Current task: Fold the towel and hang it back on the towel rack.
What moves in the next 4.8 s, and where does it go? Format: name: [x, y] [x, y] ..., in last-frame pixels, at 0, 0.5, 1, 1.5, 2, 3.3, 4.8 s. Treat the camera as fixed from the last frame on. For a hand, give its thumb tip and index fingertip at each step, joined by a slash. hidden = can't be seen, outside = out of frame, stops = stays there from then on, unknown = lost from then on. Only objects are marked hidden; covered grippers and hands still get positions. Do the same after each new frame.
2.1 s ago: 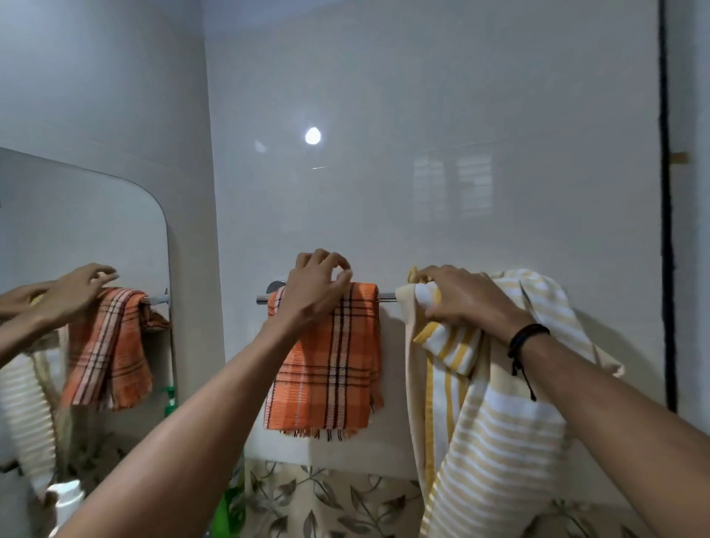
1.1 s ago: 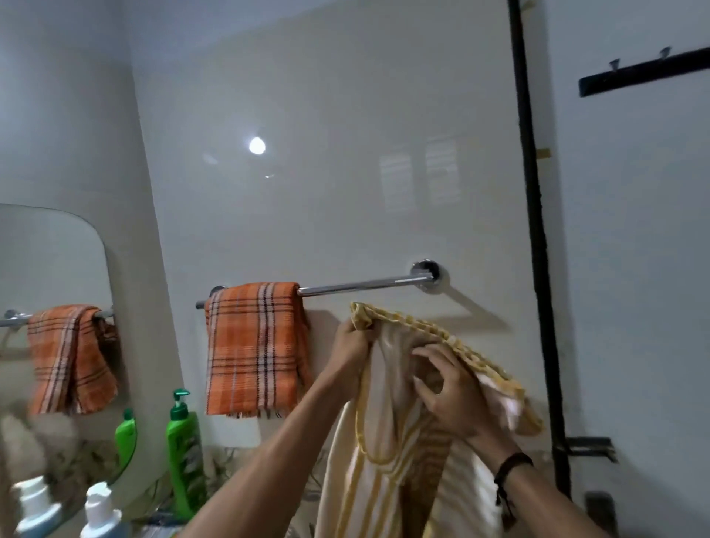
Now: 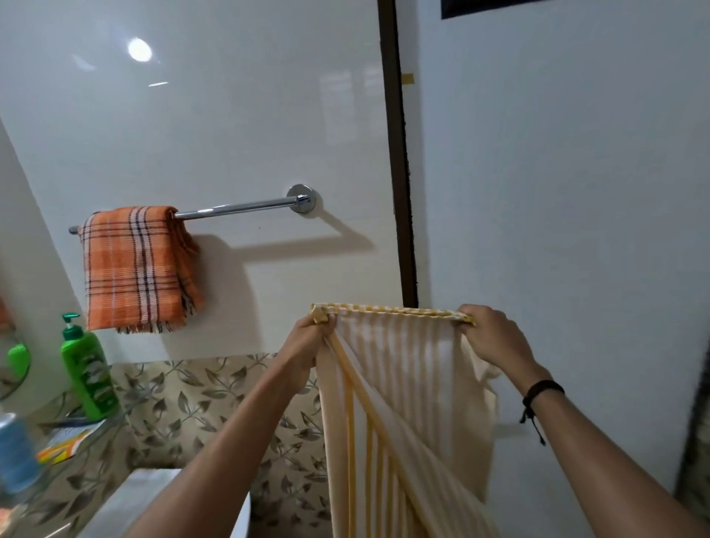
yellow and white striped towel: [402, 422] [428, 429] [445, 435] [436, 440] [407, 432] [404, 417] [384, 455]
left hand: [335, 316]/[342, 320] [339, 347]/[341, 346] [337, 375]/[346, 370] [340, 333]/[349, 341] [334, 320]/[340, 321] [325, 330]/[323, 326] [394, 395]/[404, 388]
right hand: [463, 324]/[459, 331] [439, 314]/[456, 327] [448, 322]/[457, 323] [486, 336]/[499, 344] [484, 340]/[491, 348] [494, 329]/[478, 330] [391, 350]/[401, 385]

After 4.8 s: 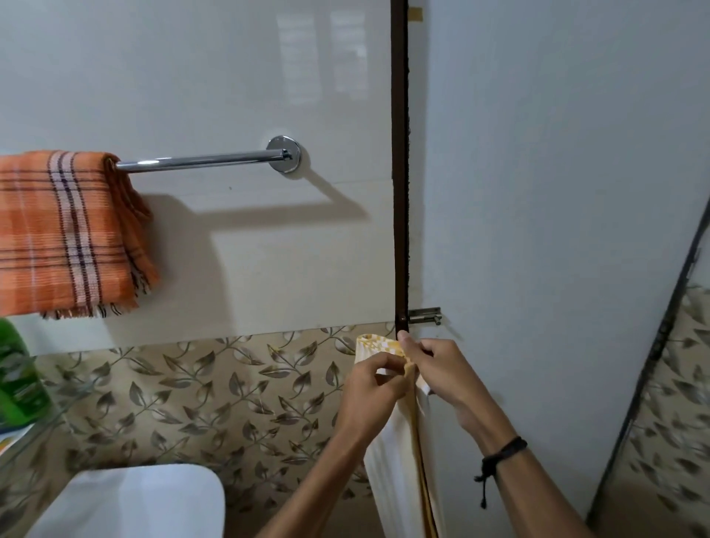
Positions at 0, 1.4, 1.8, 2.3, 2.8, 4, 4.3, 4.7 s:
yellow and white striped towel: [397, 449] [399, 430] [438, 435] [417, 446] [414, 472] [422, 503] [411, 498] [413, 500]
left hand: [406, 382]/[416, 374] [407, 343]/[380, 312] [414, 395]/[421, 400] [395, 366]/[401, 365] [374, 402]/[364, 377] [379, 429]/[361, 386] [386, 408]/[374, 376] [387, 417]/[374, 373]
right hand: [399, 332]/[409, 370] [418, 337]/[422, 339] [421, 299]/[416, 306] [447, 418]/[433, 454] [442, 430]/[442, 412] [450, 413]/[455, 408] [452, 414]/[457, 407] [460, 411]/[471, 418]

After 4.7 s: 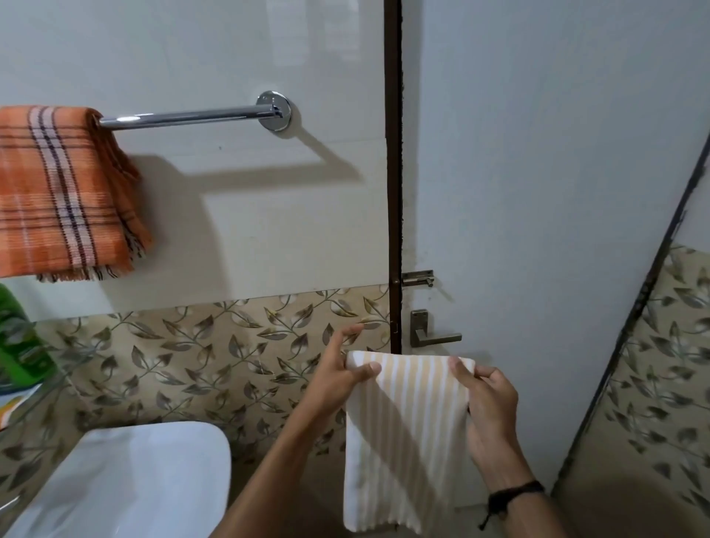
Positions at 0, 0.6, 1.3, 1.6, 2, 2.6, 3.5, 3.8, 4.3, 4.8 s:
yellow and white striped towel: [405, 438] [397, 431] [406, 428] [404, 406] [401, 405] [406, 396] [392, 369] [361, 362] [346, 345] [288, 279]
left hand: [381, 367]/[369, 328] [371, 347]/[359, 331] [369, 345]/[356, 331] [365, 342]/[363, 314] [366, 314]/[353, 305] [360, 310]/[357, 311] [360, 290]/[356, 281] [349, 285]/[341, 269] [280, 252]/[276, 274] [202, 163]/[194, 177]
right hand: [449, 361]/[460, 367] [445, 361]/[459, 359] [453, 339]/[453, 323] [455, 331]/[456, 320] [461, 321]/[465, 314] [455, 325]/[459, 309] [447, 284]/[457, 261] [412, 292]/[410, 290] [361, 234]/[356, 246] [296, 136]/[309, 160]

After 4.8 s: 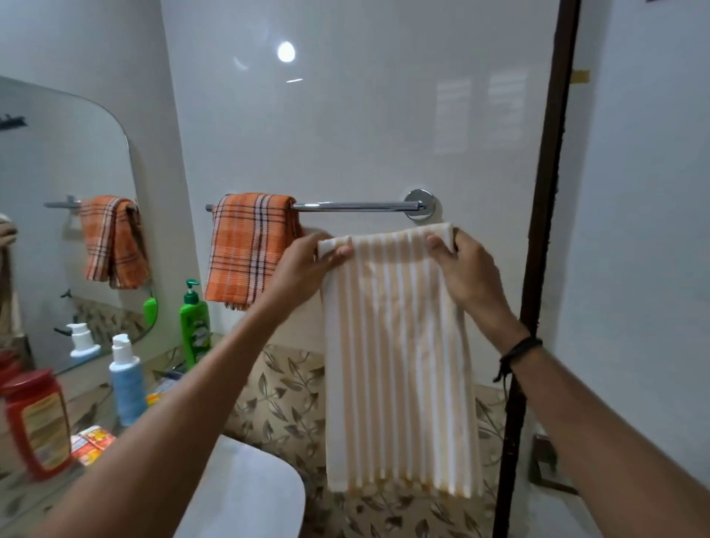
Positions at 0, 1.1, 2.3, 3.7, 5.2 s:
yellow and white striped towel: [397, 361] [368, 260] [364, 269] [359, 254] [350, 256]
left hand: [351, 247]/[342, 256] [350, 177]/[330, 200] [347, 180]/[337, 200] [321, 185]/[323, 197] [317, 213]/[316, 194]
right hand: [433, 234]/[441, 254] [391, 172]/[394, 175] [370, 193]/[377, 196] [388, 193]/[388, 198] [353, 231]/[367, 199]

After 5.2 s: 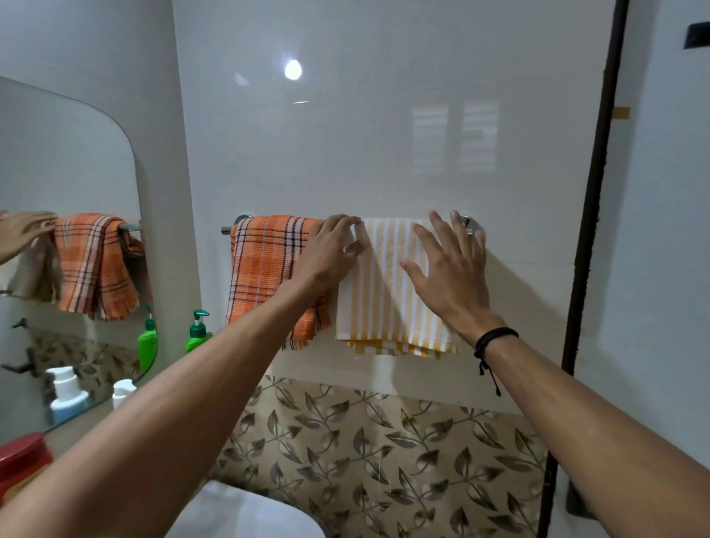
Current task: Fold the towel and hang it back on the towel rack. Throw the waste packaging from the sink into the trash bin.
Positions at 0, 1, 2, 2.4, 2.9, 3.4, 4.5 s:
small red and yellow packet: hidden [78, 513] [78, 513] [78, 513] [81, 510] [95, 511] outside
orange and white wrapper: hidden hidden [175, 447] [175, 447] [172, 446] [180, 446] outside
left hand: [363, 239]/[358, 219] [311, 353]/[305, 319] outside/[134, 490] outside/[133, 485] outside/[120, 497] [128, 537]/[134, 506] outside
right hand: [407, 260]/[420, 227] [395, 364]/[390, 339] [253, 463]/[250, 442] [224, 457]/[223, 458] [195, 467]/[186, 472] [205, 458]/[190, 456] outside

